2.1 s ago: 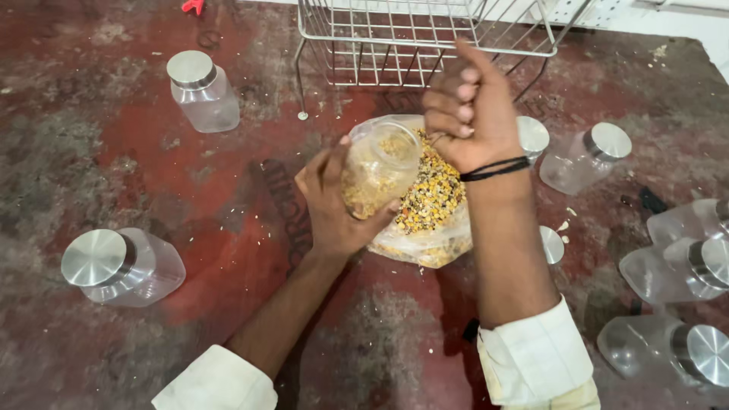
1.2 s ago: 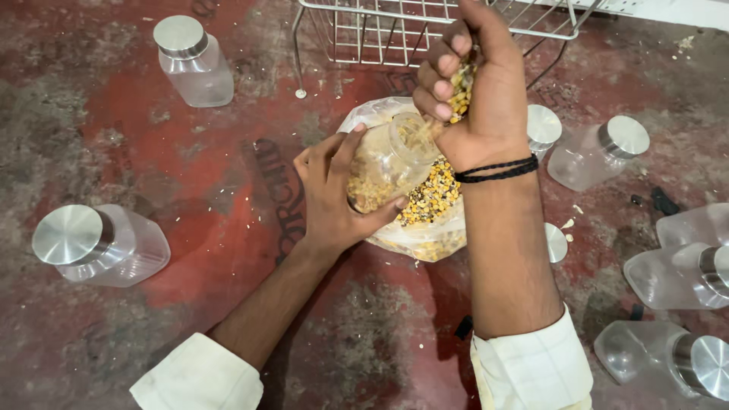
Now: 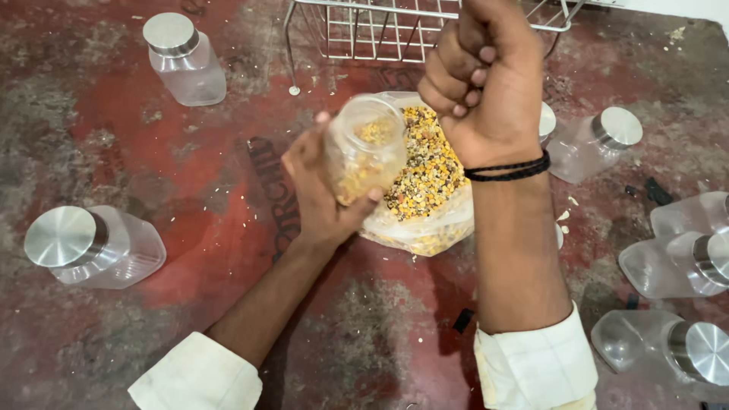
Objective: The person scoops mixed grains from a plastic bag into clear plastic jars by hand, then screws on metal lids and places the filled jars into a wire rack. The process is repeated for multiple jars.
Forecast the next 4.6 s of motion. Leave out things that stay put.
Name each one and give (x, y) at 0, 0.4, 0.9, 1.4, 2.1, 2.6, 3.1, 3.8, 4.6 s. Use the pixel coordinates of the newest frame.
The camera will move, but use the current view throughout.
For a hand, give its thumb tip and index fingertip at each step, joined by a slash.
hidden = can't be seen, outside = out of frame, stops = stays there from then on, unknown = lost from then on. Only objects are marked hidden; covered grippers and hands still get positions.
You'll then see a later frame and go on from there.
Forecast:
open clear plastic jar: (364, 149) (341, 138) (338, 143) (336, 141) (335, 139) (333, 139) (344, 141) (383, 163) (383, 163)
left hand: (383, 188)/(315, 121) (363, 173)/(290, 119) (362, 173)/(292, 118) (360, 172)/(290, 116) (359, 171)/(287, 115) (357, 170)/(287, 115) (368, 174)/(299, 116) (399, 201)/(352, 130) (401, 202)/(354, 129)
right hand: (471, 2)/(493, 63) (412, 143)/(405, 133) (452, 153)/(448, 140) (400, 137)/(410, 115) (373, 149)/(369, 124) (381, 106)/(398, 126) (435, 53)/(435, 86) (493, 2)/(490, 49) (477, 1)/(466, 58)

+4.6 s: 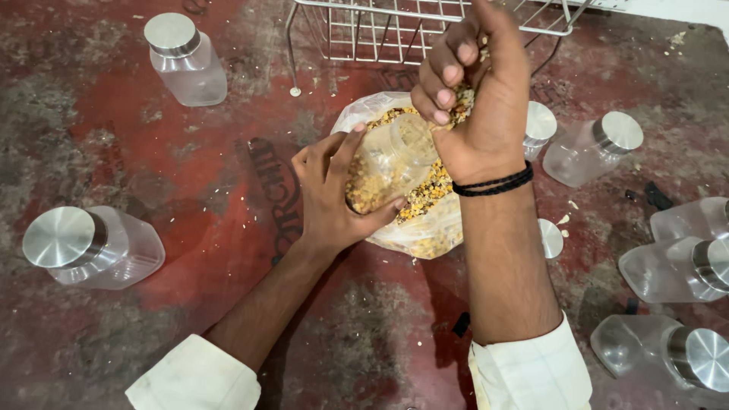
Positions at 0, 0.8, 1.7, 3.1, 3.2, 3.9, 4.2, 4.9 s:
open clear plastic jar: (387, 165) (384, 162) (333, 139) (356, 148) (358, 149) (381, 160) stops
left hand: (405, 205)/(359, 131) (397, 200)/(345, 129) (357, 170)/(287, 115) (380, 183)/(315, 117) (379, 183)/(315, 117) (395, 199)/(349, 128) (395, 199)/(349, 127) (402, 200)/(356, 128)
right hand: (489, 4)/(476, 62) (485, 8)/(496, 77) (378, 179)/(376, 156) (425, 75)/(431, 106) (425, 70)/(437, 102) outside/(467, 39) outside/(457, 42) outside/(449, 44)

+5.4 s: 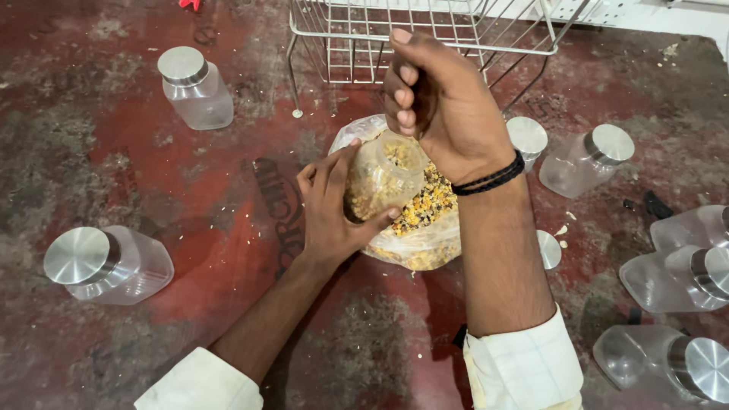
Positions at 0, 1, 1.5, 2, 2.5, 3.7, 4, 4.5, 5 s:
open clear plastic jar: (384, 175) (359, 161) (366, 168) (365, 165) (379, 174) (386, 178) stops
left hand: (401, 214)/(355, 145) (373, 193)/(318, 138) (379, 198)/(324, 142) (378, 196)/(322, 142) (394, 204)/(338, 145) (400, 213)/(356, 146) (404, 217)/(358, 145) stops
right hand: (407, 33)/(419, 80) (402, 166)/(388, 142) (401, 172)/(396, 159) (400, 132)/(413, 145) (436, 65)/(454, 104) (456, 33)/(470, 96) (463, 27)/(477, 92) (455, 34)/(464, 91) (453, 34)/(459, 91)

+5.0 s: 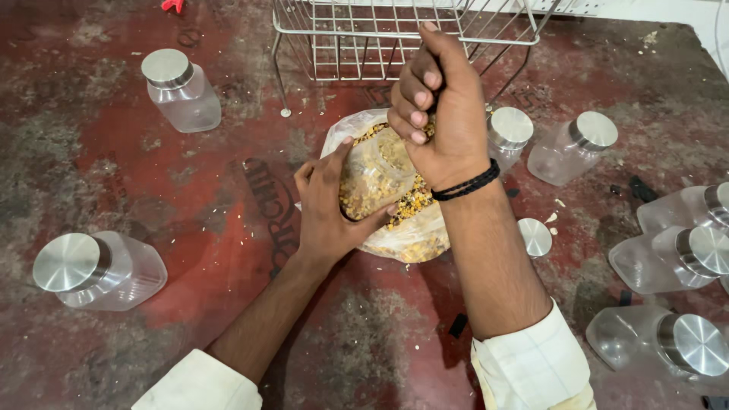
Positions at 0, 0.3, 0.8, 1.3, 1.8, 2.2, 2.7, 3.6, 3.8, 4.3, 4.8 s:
open clear plastic jar: (377, 174) (376, 175) (376, 175) (376, 174) (377, 175) (376, 175) (375, 175) (325, 159) (328, 160) (329, 161) (334, 162)
left hand: (395, 212)/(345, 143) (394, 213)/(345, 144) (394, 212)/(345, 144) (395, 212)/(345, 143) (394, 212)/(346, 143) (394, 212)/(345, 144) (388, 212)/(339, 146) (354, 185)/(285, 139) (355, 187)/(287, 138) stops
right hand: (433, 27)/(442, 83) (432, 29)/(438, 84) (431, 29)/(437, 84) (429, 29)/(435, 85) (425, 30)/(432, 85) (406, 38)/(426, 95) (419, 40)/(449, 98) (366, 181)/(367, 162) (362, 172)/(367, 154) (364, 152)/(371, 147) (396, 88)/(404, 117)

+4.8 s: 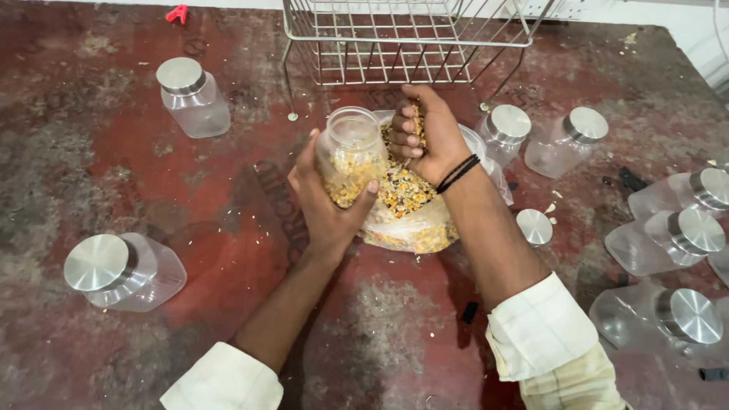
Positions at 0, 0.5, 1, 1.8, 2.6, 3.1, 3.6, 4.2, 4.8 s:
open clear plastic jar: (352, 157) (362, 161) (378, 169) stops
left hand: (377, 183)/(312, 136) (384, 188)/(325, 138) (394, 202)/(347, 141) (399, 206)/(353, 142) stops
right hand: (406, 87)/(416, 113) (410, 74)/(432, 106) (436, 35)/(457, 82) (438, 28)/(450, 76) (429, 34)/(440, 76) (426, 37)/(440, 78) (420, 37)/(435, 79) (407, 40)/(420, 82) (393, 51)/(406, 89)

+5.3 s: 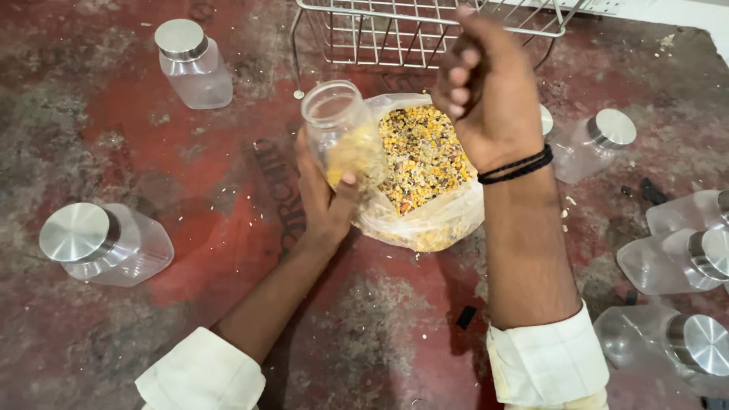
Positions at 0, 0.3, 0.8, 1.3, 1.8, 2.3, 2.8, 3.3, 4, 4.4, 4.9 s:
open clear plastic jar: (344, 137) (352, 139) (356, 145) (361, 145) (362, 148) (380, 153) (392, 160) stops
left hand: (354, 173)/(310, 120) (364, 171)/(314, 121) (373, 175)/(316, 121) (377, 175)/(319, 121) (378, 179)/(319, 125) (395, 186)/(342, 125) (405, 199)/(359, 129) stops
right hand: (465, 17)/(477, 60) (412, 111)/(418, 114) (395, 145)/(387, 124) (385, 147)/(390, 139) (389, 107)/(397, 120) (435, 69)/(453, 105) outside/(513, 57) (467, 6)/(477, 57) (460, 11)/(460, 63) (457, 14)/(457, 64) (452, 14)/(452, 65)

